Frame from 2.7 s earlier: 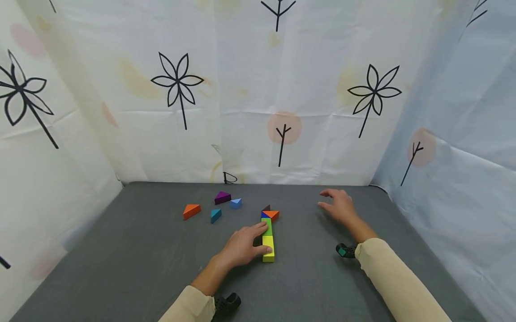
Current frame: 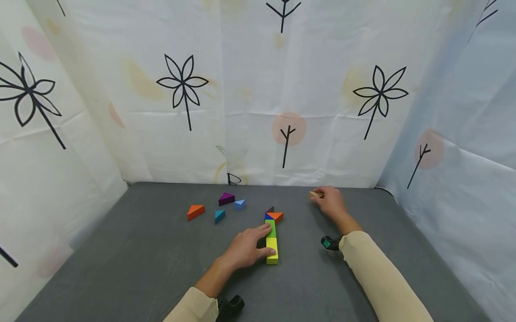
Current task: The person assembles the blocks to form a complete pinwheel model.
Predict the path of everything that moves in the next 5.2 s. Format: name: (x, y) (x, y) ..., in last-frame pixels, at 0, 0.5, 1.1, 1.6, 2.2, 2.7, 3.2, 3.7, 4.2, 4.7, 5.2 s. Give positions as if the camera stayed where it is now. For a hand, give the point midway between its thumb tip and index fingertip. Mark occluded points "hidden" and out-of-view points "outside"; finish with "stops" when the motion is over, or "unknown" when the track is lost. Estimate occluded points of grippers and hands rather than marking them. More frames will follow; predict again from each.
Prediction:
tan wooden triangle block: (315, 195) (296, 193) (281, 198) (276, 202) (276, 203) (274, 202) (270, 204) stops
right hand: (312, 196) (293, 195) (278, 200) (273, 203) (281, 203) (276, 203) (273, 204) (272, 204) (271, 205) (272, 204) (278, 202)

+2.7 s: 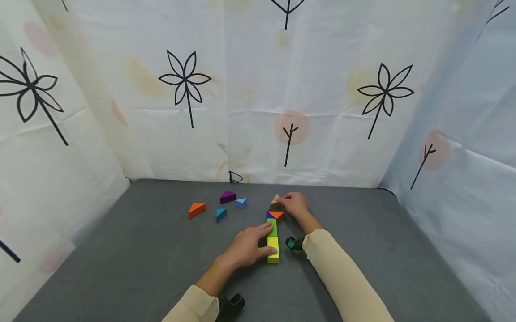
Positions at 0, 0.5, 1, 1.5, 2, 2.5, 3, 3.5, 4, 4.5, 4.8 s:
right hand: (278, 202) (275, 203) (274, 203) (273, 204) (274, 203) (280, 201) (285, 208) (279, 221) (275, 226) (271, 231) (271, 234)

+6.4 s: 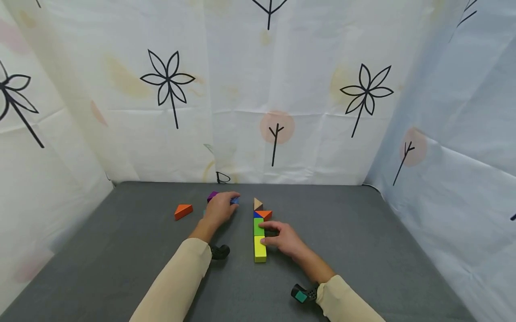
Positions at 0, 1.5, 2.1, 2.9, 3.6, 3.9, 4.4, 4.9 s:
light blue triangle block: (235, 201) (249, 208) stops
left hand: (237, 201) (248, 209) stops

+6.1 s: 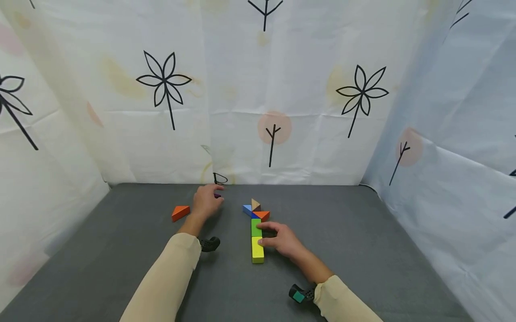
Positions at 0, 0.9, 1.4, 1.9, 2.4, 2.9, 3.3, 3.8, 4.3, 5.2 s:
purple triangle block: (217, 196) (215, 198) (215, 193) (223, 192) (233, 199) (239, 211) (240, 213) stops
left hand: (222, 194) (211, 196) (212, 192) (221, 190) (231, 197) (239, 210) (238, 213) (240, 212) stops

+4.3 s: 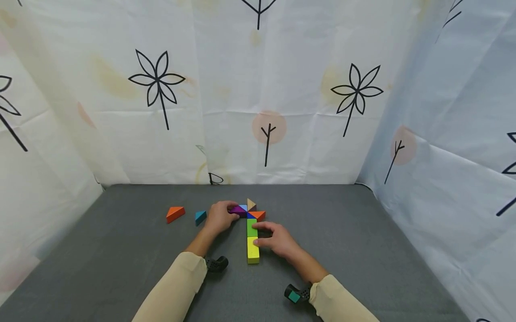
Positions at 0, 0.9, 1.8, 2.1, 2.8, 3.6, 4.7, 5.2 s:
teal triangle block: (200, 216) (200, 216) (200, 216) hidden hidden (200, 215) (215, 211) (232, 214)
left hand: (237, 211) (238, 210) (233, 203) (224, 198) (205, 206) (197, 215) (212, 213) (230, 216)

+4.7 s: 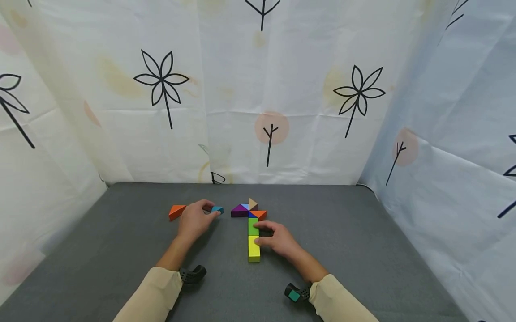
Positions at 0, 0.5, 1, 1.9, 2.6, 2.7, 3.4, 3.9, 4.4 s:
teal triangle block: (217, 210) (234, 213) (237, 220) (240, 220) (244, 216) stops
left hand: (214, 211) (232, 215) (235, 221) (236, 225) (240, 221) (241, 221) (240, 220) (230, 214) (209, 208)

